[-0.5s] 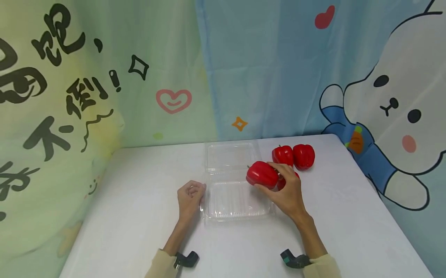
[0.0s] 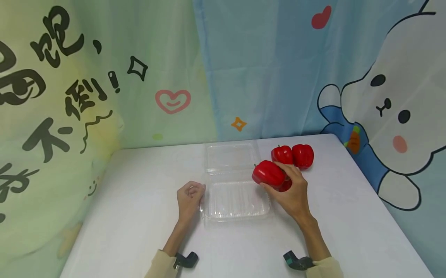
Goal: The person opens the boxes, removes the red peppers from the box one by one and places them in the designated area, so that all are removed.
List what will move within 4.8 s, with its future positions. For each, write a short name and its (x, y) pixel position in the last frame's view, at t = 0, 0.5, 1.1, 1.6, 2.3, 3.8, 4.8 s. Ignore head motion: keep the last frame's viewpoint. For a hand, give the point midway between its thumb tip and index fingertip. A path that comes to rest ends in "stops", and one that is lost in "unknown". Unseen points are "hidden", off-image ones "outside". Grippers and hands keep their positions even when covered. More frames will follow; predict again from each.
red bell pepper: (268, 175) (276, 172) (283, 172) (289, 171) (297, 171) (315, 176) (315, 184)
right hand: (273, 173) (281, 170) (288, 169) (295, 168) (303, 168) (321, 173) (320, 180)

